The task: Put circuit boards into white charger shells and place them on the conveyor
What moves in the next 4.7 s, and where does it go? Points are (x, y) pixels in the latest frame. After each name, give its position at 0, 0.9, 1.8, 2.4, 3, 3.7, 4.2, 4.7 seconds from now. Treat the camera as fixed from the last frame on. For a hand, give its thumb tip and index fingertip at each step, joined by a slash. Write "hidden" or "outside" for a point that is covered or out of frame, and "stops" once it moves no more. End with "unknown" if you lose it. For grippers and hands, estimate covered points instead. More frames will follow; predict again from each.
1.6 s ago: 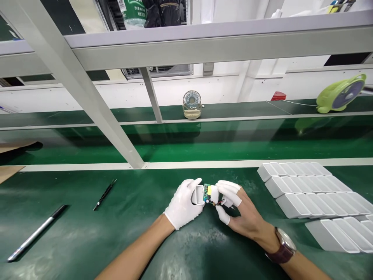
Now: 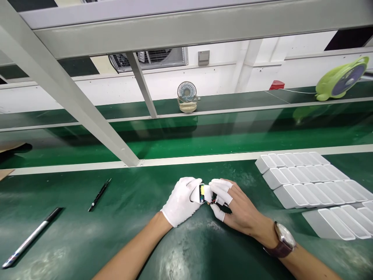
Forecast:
white charger shell: (196, 194) (198, 195) (199, 195) (198, 198) (195, 205) (194, 201) (197, 199) (197, 200)
circuit board with white plug cap: (206, 194) (207, 195) (202, 193) (203, 199) (199, 206) (197, 202) (203, 200) (204, 201)
left hand: (200, 196)/(202, 181) (205, 205)/(206, 188) (200, 202)/(203, 182) (204, 203)/(200, 200) (200, 201)/(195, 208) (202, 201)/(198, 191) (204, 200)/(201, 200) (207, 202)/(200, 203)
right hand: (219, 203)/(210, 187) (217, 205)/(214, 185) (216, 201)/(212, 191) (220, 207)/(212, 190) (213, 238)/(210, 217) (211, 240)/(207, 212) (213, 213)/(208, 193) (214, 213)/(207, 194)

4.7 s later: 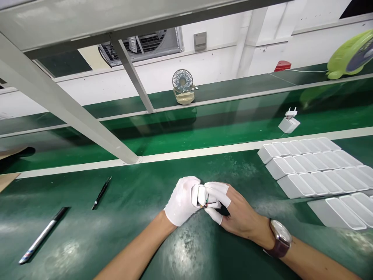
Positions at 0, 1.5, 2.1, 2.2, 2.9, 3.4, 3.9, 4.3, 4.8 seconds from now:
circuit board with white plug cap: (202, 196) (194, 198) (197, 199) (196, 200) (198, 193) (195, 187) (195, 191) (194, 194) (195, 190)
left hand: (207, 197)/(199, 198) (205, 206)/(195, 184) (210, 205)/(201, 193) (211, 207)/(201, 192) (208, 202)/(205, 186) (191, 181)/(197, 187) (192, 184)/(192, 196) (194, 189)/(190, 201) (189, 183)/(190, 195)
right hand: (213, 207)/(205, 190) (217, 217)/(203, 205) (220, 212)/(203, 206) (221, 213)/(203, 206) (213, 204)/(205, 194) (212, 202)/(201, 193) (210, 203)/(203, 189) (210, 205)/(204, 192) (212, 203)/(199, 194)

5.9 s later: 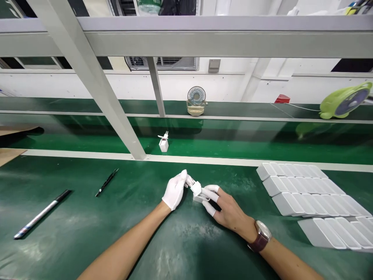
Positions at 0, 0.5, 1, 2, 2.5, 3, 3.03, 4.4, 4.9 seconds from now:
white charger shell: (200, 198) (218, 195) (205, 196) (214, 189) (228, 189) (226, 187) (226, 187) (231, 186) (232, 184)
circuit board with white plug cap: (197, 191) (217, 184) (204, 191) (211, 184) (230, 185) (227, 187) (227, 187) (232, 183) (234, 182)
left hand: (186, 171)/(192, 187) (210, 205)/(211, 180) (213, 208)/(207, 181) (206, 197)/(204, 188) (207, 197)/(206, 191) stops
right hand: (208, 204)/(201, 191) (214, 189)/(206, 186) (212, 191)/(201, 195) (213, 199)/(210, 186) (215, 198)/(211, 187) stops

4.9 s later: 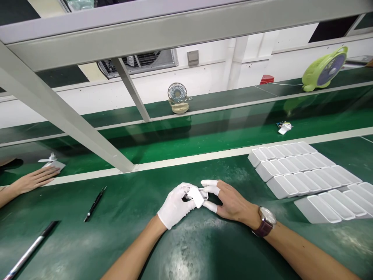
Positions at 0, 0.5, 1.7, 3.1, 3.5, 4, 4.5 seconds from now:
white charger shell: (201, 195) (205, 194) hidden (174, 138) stops
circuit board with white plug cap: (197, 196) (199, 195) hidden (25, 170) stops
white charger shell: (277, 187) (277, 187) (277, 187) (277, 187) (277, 187) (277, 187) (269, 176)
circuit board with white plug cap: (284, 127) (284, 127) (284, 127) (236, 129) (243, 152) (274, 166) (274, 166)
right hand: (207, 203)/(203, 191) (206, 201)/(203, 186) (205, 207)/(196, 197) (202, 204)/(204, 200) (202, 204)/(204, 200) unknown

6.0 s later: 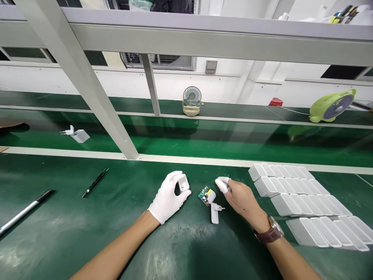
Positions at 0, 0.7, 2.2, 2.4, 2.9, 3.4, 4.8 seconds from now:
white charger shell: (183, 184) (184, 185) (187, 196) stops
circuit board with white plug cap: (208, 198) (208, 196) (200, 196) stops
left hand: (186, 190)/(184, 177) (188, 197)/(182, 177) (192, 203)/(194, 184) stops
right hand: (220, 184)/(218, 184) (215, 205)/(208, 190) (211, 207)/(206, 190) (211, 208)/(206, 191) (210, 208)/(205, 191) stops

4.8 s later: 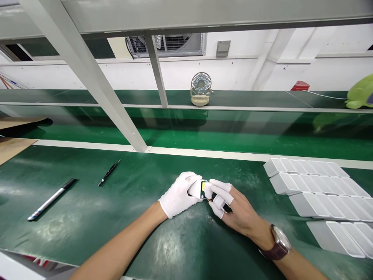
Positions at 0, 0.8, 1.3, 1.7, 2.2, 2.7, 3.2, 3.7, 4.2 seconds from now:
white charger shell: (196, 189) (204, 189) (201, 191) (202, 191) (197, 192) (194, 186) (198, 190) stops
circuit board with white plug cap: (206, 190) (197, 190) (199, 183) (199, 184) (197, 184) (198, 177) (192, 185) stops
left hand: (202, 197)/(202, 179) (198, 193)/(201, 184) (197, 186)/(201, 185) (200, 188)/(204, 184) (200, 193)/(201, 182) (180, 178)/(189, 169) (195, 190)/(196, 180) (199, 200)/(197, 180) (199, 197)/(197, 182)
right hand: (216, 203)/(211, 188) (217, 201)/(212, 187) (215, 200)/(207, 189) (214, 200)/(206, 190) (209, 201)/(201, 190) (206, 196)/(198, 189) (204, 198)/(201, 185) (200, 199)/(197, 184) (202, 199)/(197, 184)

